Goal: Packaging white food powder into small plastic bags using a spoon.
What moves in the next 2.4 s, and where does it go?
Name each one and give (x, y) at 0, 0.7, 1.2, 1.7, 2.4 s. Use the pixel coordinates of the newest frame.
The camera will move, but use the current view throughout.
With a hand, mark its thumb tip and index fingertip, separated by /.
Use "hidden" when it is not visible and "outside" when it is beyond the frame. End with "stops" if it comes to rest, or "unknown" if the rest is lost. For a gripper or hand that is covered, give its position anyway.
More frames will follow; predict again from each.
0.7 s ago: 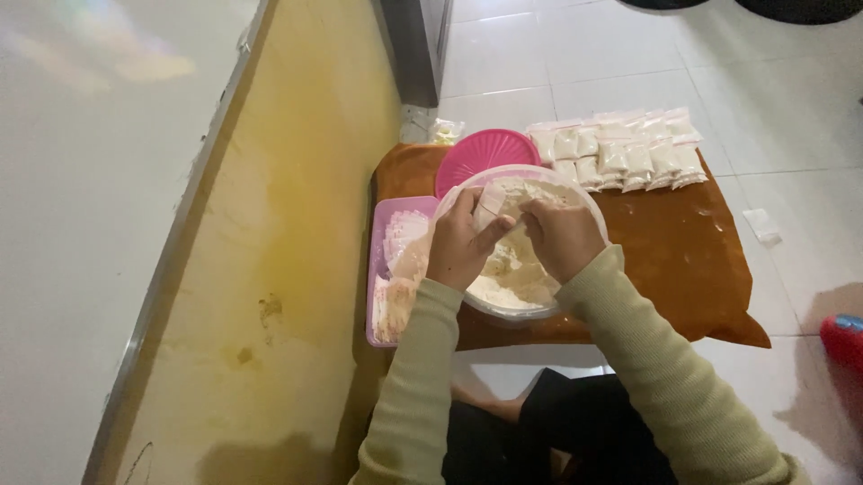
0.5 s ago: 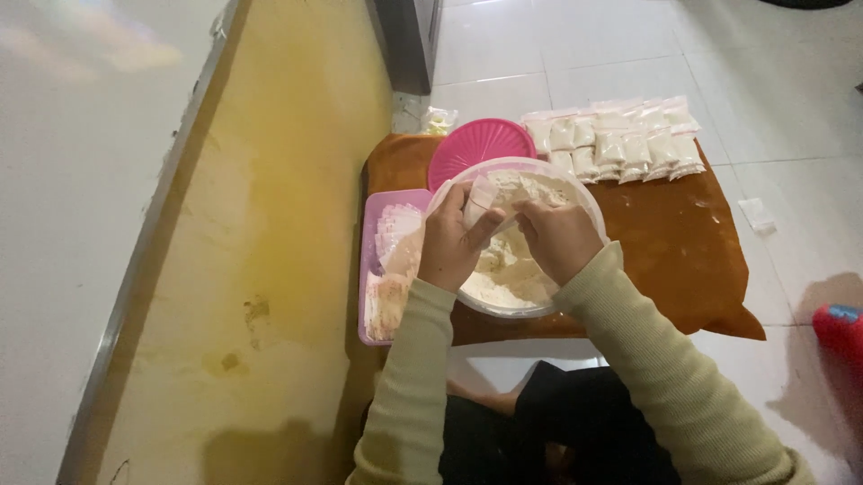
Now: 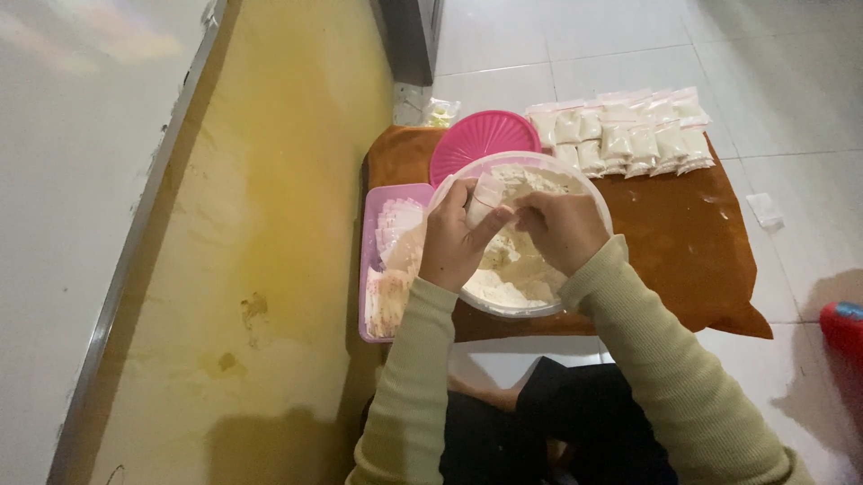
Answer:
spoon: (511, 220) (517, 210) (521, 203) (520, 213) (514, 218)
right hand: (526, 212)/(520, 212) (523, 213)/(519, 212) (528, 196)/(532, 198) (536, 208)/(536, 194) (525, 209)/(525, 207)

